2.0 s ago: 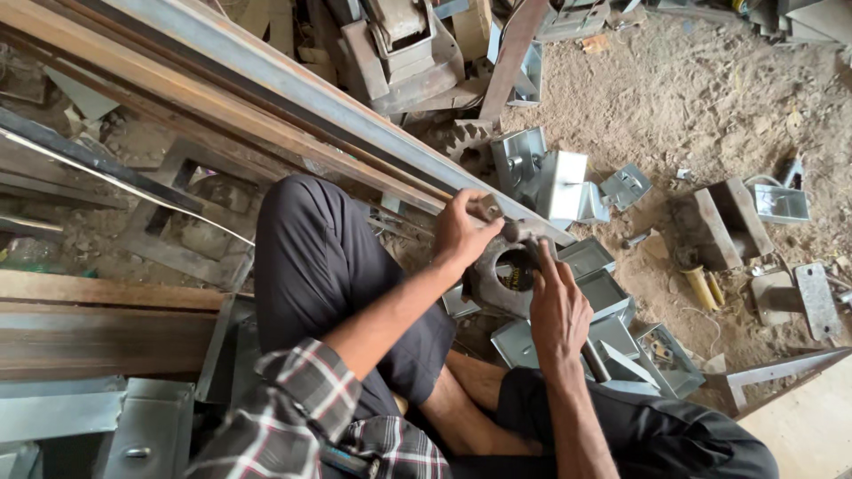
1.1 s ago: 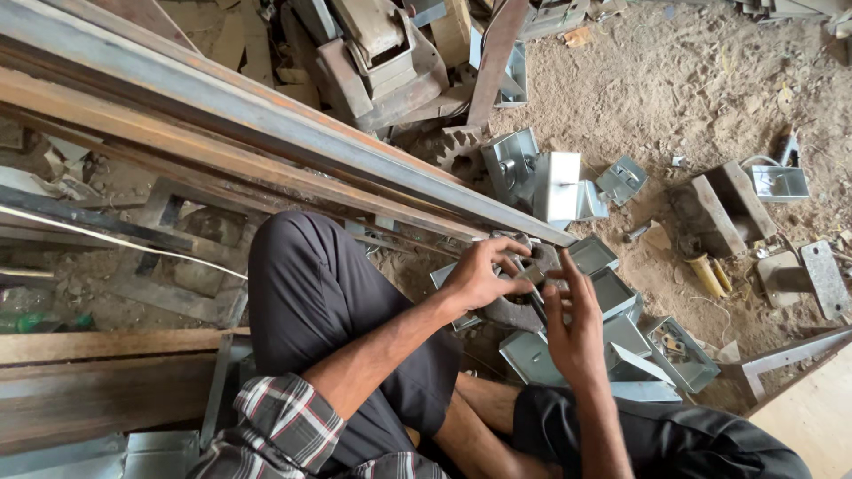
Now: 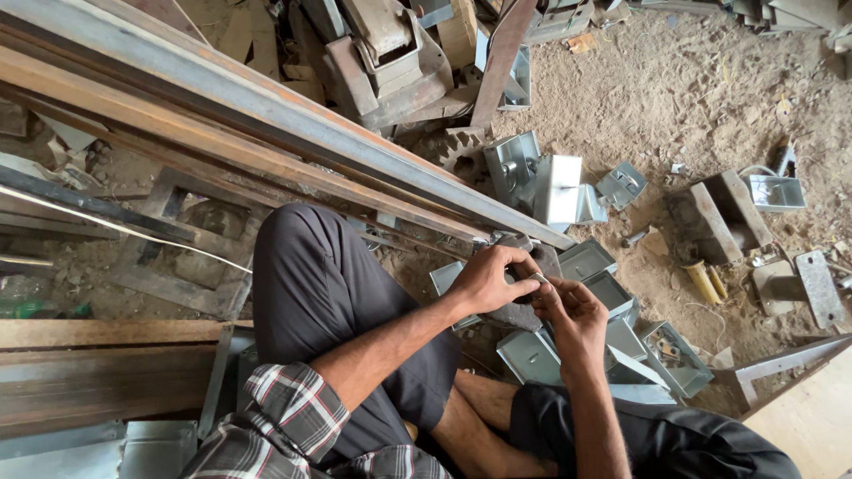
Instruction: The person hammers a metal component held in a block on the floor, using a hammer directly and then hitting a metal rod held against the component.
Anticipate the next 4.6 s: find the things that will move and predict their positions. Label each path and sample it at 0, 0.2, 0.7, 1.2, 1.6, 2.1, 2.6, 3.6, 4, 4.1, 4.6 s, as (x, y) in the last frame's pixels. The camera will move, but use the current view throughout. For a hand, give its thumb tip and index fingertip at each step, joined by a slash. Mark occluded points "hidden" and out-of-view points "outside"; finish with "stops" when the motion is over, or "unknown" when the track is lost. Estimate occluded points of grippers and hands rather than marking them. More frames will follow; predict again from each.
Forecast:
small metal plates with holes: (515, 273) (515, 272) (517, 270) (518, 270) (518, 269) (518, 270) (519, 270) (519, 273) (473, 238) (460, 233) (479, 247)
single small metal plate: (543, 279) (543, 281) (545, 277) (545, 279) (545, 278) (545, 279) (546, 279) (544, 280) (553, 236) (592, 246) (657, 313)
left hand: (538, 285)/(536, 277) (538, 281)/(536, 275) (540, 281)/(540, 272) (539, 280)/(540, 271) (540, 281)/(540, 270) (540, 281)/(541, 270) (540, 282)/(540, 271) (538, 283)/(537, 272) (496, 243)/(495, 235) (469, 238)/(477, 226) (488, 256)/(505, 247)
right hand: (546, 288)/(544, 282) (544, 288)/(544, 280) (545, 286)/(544, 280) (545, 287)/(544, 282) (545, 287)/(545, 283) (546, 287)/(544, 283) (546, 287)/(544, 283) (543, 288)/(541, 283) (556, 253)/(551, 250) (601, 259)/(599, 253) (687, 323)/(658, 303)

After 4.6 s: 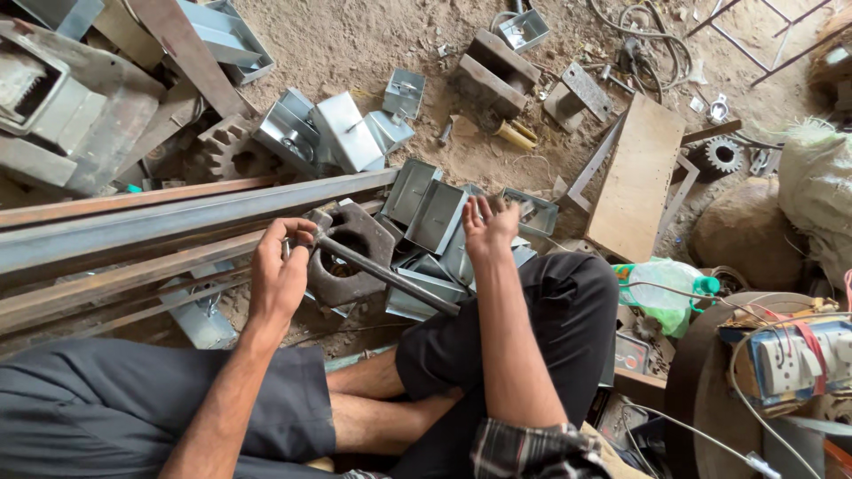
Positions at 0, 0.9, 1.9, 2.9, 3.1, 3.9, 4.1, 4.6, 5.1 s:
ball-peen hammer: (377, 270) (377, 270) (350, 272) (354, 270) stops
small metal plates with holes: (288, 246) (353, 246) (334, 245) (334, 242) (334, 244) (334, 244) (330, 244) (327, 242) (324, 240)
left hand: (303, 250)/(314, 232) (364, 246)/(363, 237) (345, 248)/(340, 236) (344, 244)/(343, 236) (345, 245)/(343, 236) (350, 250)/(339, 231) (345, 246)/(337, 230) (342, 241)/(333, 226) (339, 239)/(331, 226)
right hand: (518, 199)/(493, 194) (393, 277)/(400, 247) (373, 279)/(362, 243) (376, 279)/(367, 251) (377, 280)/(370, 252) stops

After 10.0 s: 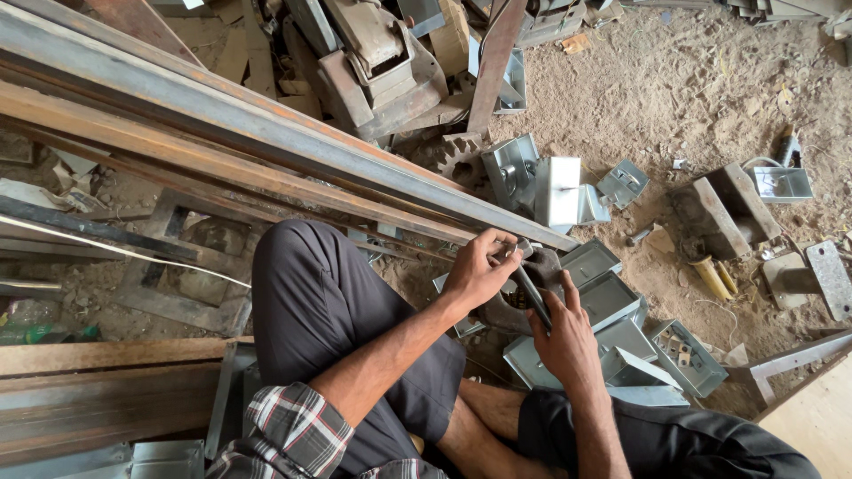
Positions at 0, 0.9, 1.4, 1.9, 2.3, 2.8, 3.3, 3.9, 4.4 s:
ball-peen hammer: (532, 293) (559, 273) (546, 281) (534, 284) (541, 280) (538, 273) (549, 268) (556, 277) (552, 281)
small metal plates with holes: (502, 251) (502, 246) (483, 255) (477, 255) (481, 251) (487, 247) (492, 258) (492, 245) (487, 246)
left hand: (519, 253)/(513, 243) (507, 258)/(500, 225) (498, 265)/(468, 248) (498, 263)/(466, 253) (500, 261)/(461, 253) (498, 255)/(469, 251) (500, 265)/(457, 257) (498, 249)/(489, 242) (496, 247)/(490, 231)
right hand: (531, 313)/(538, 291) (556, 289)/(565, 254) (547, 300)/(545, 257) (538, 305)/(533, 261) (544, 302)/(540, 258) (544, 288)/(537, 246) (550, 287)/(546, 243) (554, 301)/(551, 257) (550, 301)/(552, 258)

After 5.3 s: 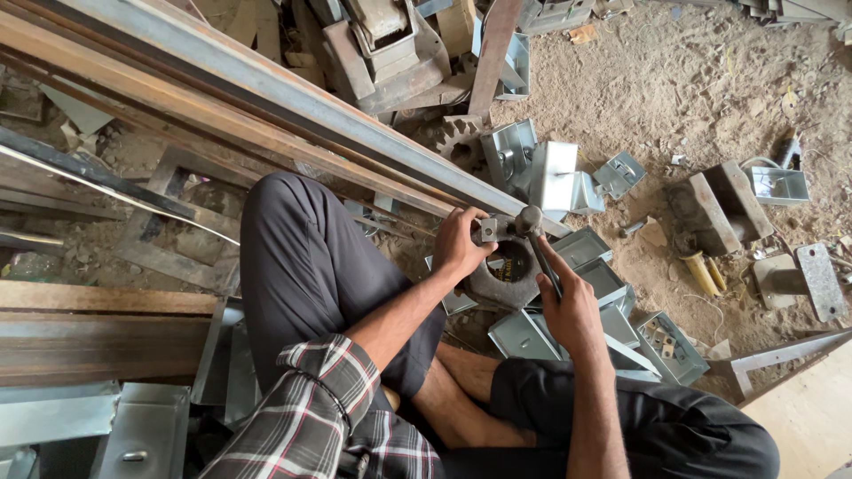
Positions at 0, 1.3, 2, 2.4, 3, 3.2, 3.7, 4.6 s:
left hand: (496, 245)/(484, 220) (499, 243)/(486, 218) (498, 243)/(485, 219) (499, 245)/(485, 219) (498, 246)/(491, 219) (496, 246)/(492, 219) (499, 240)/(493, 220) (489, 229)/(490, 220)

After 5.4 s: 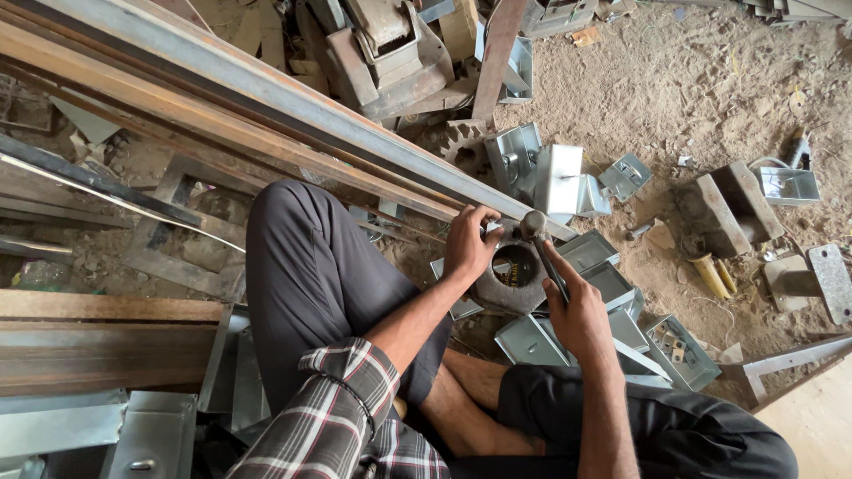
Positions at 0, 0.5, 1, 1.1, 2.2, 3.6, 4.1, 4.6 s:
ball-peen hammer: (547, 261) (546, 260) (548, 261) (549, 260) (552, 263) (542, 255) (543, 255) (526, 251)
right hand: (544, 282)/(548, 240) (544, 282)/(548, 240) (545, 281)/(548, 238) (545, 280)/(549, 237) (546, 280)/(549, 238) (538, 275)/(542, 235) (540, 271)/(543, 230) (528, 271)/(524, 230)

